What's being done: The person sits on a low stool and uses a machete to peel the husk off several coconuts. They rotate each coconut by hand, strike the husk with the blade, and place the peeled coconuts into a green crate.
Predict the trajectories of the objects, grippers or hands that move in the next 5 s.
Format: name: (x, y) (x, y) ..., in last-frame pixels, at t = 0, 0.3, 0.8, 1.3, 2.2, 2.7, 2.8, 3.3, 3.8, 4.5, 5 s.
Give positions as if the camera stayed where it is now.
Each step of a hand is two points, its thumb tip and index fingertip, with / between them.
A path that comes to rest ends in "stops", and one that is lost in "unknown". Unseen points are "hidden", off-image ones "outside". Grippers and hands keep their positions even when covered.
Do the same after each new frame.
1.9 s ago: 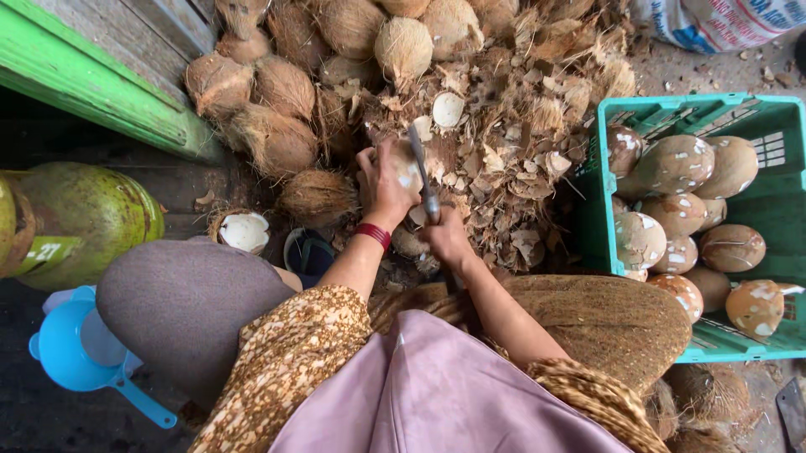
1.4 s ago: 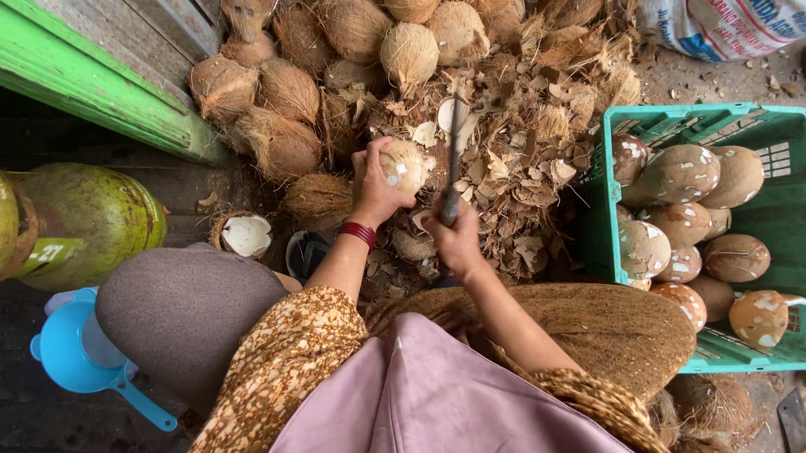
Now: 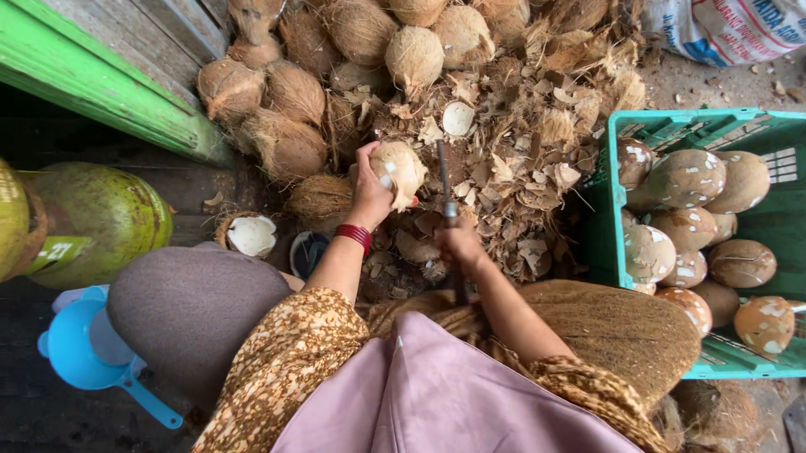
machete with wooden handle: (450, 210) (443, 200) (451, 199) (442, 211) (475, 181) (455, 191) (464, 180) (442, 212) (437, 202) (428, 208) (441, 220)
left hand: (395, 188)/(378, 139) (393, 189)/(382, 142) (410, 213)/(382, 146) (406, 205)/(379, 147) (415, 205)/(398, 143) (408, 200)/(385, 136) (410, 204)/(390, 143) (411, 208)/(394, 134) (422, 205)/(407, 141) (406, 216)/(396, 157) (410, 208)/(383, 149)
right hand: (434, 239)/(439, 233) (434, 239)/(441, 230) (436, 228)/(443, 226) (425, 239)/(432, 230) (440, 221)/(450, 218) (439, 228)/(449, 224) (437, 215)/(446, 216) (426, 245)/(434, 237) (436, 239)/(437, 233) (422, 249)/(431, 242) (429, 247)/(438, 239)

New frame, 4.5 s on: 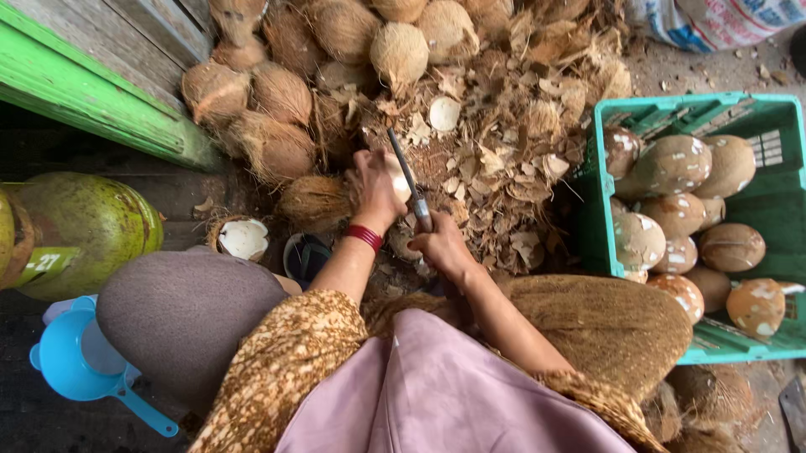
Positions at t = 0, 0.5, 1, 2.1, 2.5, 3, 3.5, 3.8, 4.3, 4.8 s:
machete with wooden handle: (419, 204) (434, 215) (442, 209) (447, 191) (435, 206) (425, 189) (426, 179) (432, 196) (434, 201) (434, 208)
pale peeled coconut: (385, 179) (383, 176) (394, 171) (393, 165) (388, 165) (394, 163) (390, 159) (397, 162) (395, 161) (391, 168)
left hand: (398, 213)/(385, 154) (402, 205)/(373, 147) (399, 200)/(390, 141) (408, 191)/(383, 144) (410, 191)/(374, 143) (410, 193)/(384, 140) (404, 187)/(379, 132) (421, 180)/(398, 121) (413, 191)/(396, 135) (402, 197)/(387, 143)
right hand: (416, 245)/(423, 237) (422, 242)/(431, 234) (424, 239)/(429, 234) (427, 219)/(433, 219) (424, 238)/(431, 236) (427, 226)/(430, 219) (420, 217)/(424, 216) (419, 225)/(427, 213) (415, 228)/(419, 220) (416, 239)/(422, 229)

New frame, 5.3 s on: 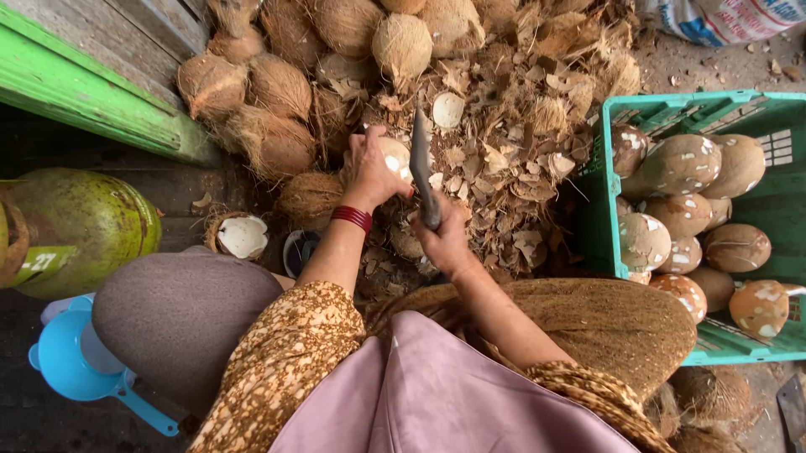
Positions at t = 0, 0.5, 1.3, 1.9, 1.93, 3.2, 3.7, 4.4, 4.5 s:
machete with wooden handle: (424, 186) (413, 177) (437, 203) (440, 192) (443, 188) (458, 200) (640, 222) (431, 199) (434, 195)
pale peeled coconut: (388, 161) (388, 156) (385, 167) (394, 161) (394, 161) (326, 155) (320, 153) (386, 159) (387, 158)
left hand: (409, 196)/(383, 132) (402, 191)/(381, 134) (398, 194)/(381, 140) (414, 195)/(387, 127) (413, 194)/(387, 128) (330, 142)/(297, 151) (320, 141)/(316, 142) (408, 188)/(374, 133) (406, 187)/(373, 131)
right hand: (421, 216)/(422, 212) (416, 227)/(421, 223) (417, 231)/(425, 224) (429, 231)/(435, 225) (430, 228)/(438, 223) (437, 227)/(446, 226) (684, 214)/(667, 230) (419, 231)/(425, 222) (423, 230)/(431, 221)

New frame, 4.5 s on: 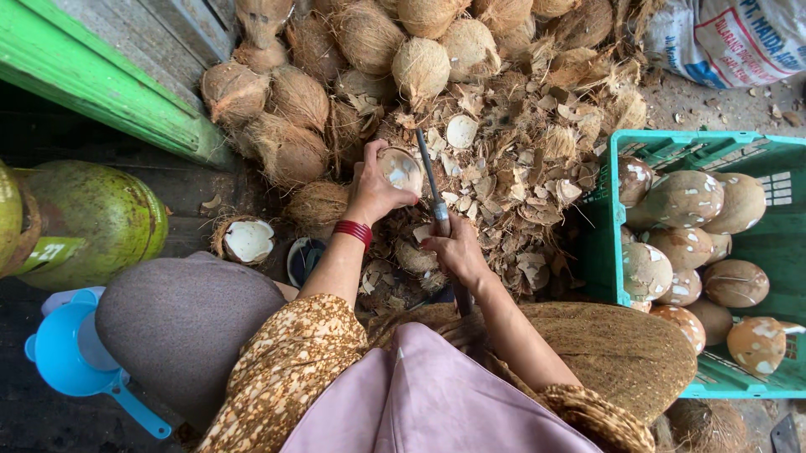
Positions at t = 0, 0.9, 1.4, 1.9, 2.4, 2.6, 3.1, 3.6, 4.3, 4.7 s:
machete with wooden handle: (441, 211) (442, 216) (440, 210) (611, 231) (450, 194) (429, 206) (450, 213) (447, 212) (486, 199) (505, 229)
pale peeled coconut: (397, 172) (391, 178) (392, 180) (397, 175) (396, 178) (397, 179) (394, 178) (392, 176) (338, 161) (346, 176)
left hand: (414, 202)/(386, 145) (409, 205)/(383, 145) (408, 208)/(383, 147) (418, 212)/(388, 144) (409, 214)/(393, 147) (414, 211)/(390, 137) (402, 214)/(391, 145) (401, 213)/(394, 144) (362, 177)/(314, 150) (370, 200)/(334, 150)
right hand: (428, 246)/(436, 237) (418, 244)/(426, 239) (418, 247)/(422, 240) (625, 212)/(620, 231) (437, 232)/(447, 230) (421, 243)/(428, 238) (433, 238)/(438, 236) (422, 243)/(429, 235) (467, 234)/(491, 203) (691, 230)/(733, 205)

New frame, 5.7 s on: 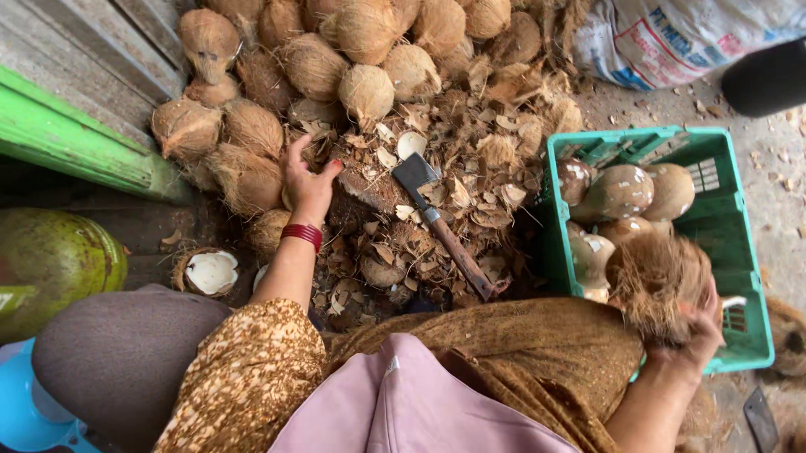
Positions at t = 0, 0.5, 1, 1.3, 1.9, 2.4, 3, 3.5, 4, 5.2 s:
machete with wooden handle: (435, 219) (435, 219) (423, 224) (404, 232) (386, 182) (447, 176) (401, 217) (418, 233) (396, 218) (431, 132)
brown hairy coconut: (660, 284) (408, 202) (361, 180) (361, 179) (382, 170) (367, 180) (362, 179) (379, 179) (363, 175) (366, 175)
left hand: (344, 160)/(309, 131) (375, 178)/(401, 163) (348, 164)/(324, 155) (386, 179)/(331, 151) (401, 196)/(361, 126) (369, 212)/(372, 143) (387, 208)/(362, 139) (398, 203)/(366, 150) (389, 193)/(363, 142) (389, 191)/(339, 158)
right hand: (701, 308)/(708, 278) (479, 194)/(477, 192) (437, 237)/(440, 229) (422, 253)/(422, 240) (431, 211)/(429, 208) (450, 233)/(453, 229) (411, 242)/(418, 237) (419, 259)/(428, 253) (401, 244)/(400, 232) (425, 223)/(428, 225)

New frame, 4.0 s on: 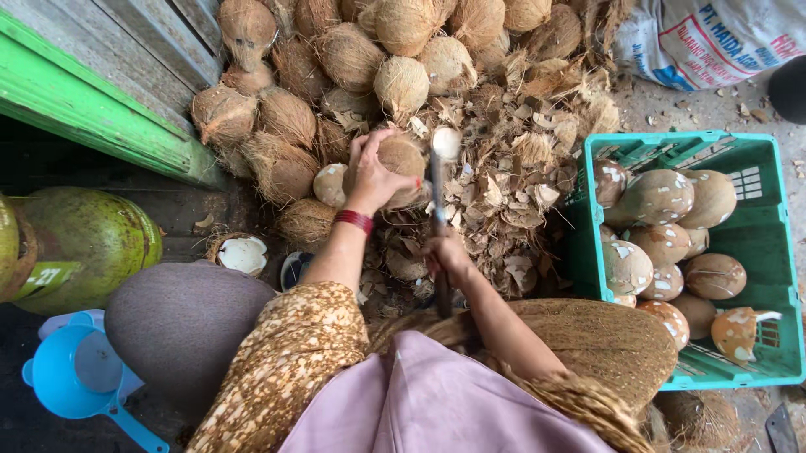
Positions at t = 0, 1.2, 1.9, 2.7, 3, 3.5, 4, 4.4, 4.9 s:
machete with wooden handle: (438, 216) (502, 138) (439, 210) (453, 207) (491, 182) (485, 184) (470, 194) (439, 200) (443, 205)
brown hairy coconut: (394, 169) (396, 169) (388, 177) (351, 123) (390, 178) (395, 177) stops
left hand: (416, 187)/(393, 135) (417, 186)/(369, 150) (408, 191)/(365, 141) (346, 158)/(332, 125) (394, 202)/(368, 147) (404, 209)/(381, 144) (408, 207)/(388, 140) (406, 212)/(382, 146) (402, 211)/(380, 147)
right hand: (426, 239)/(426, 227) (454, 220)/(457, 222) (434, 234)/(434, 234) (437, 222)/(442, 220) (449, 236)/(450, 239) (439, 246)/(441, 242) (439, 243)/(440, 240) (439, 254)/(439, 248) (435, 249)/(440, 250)

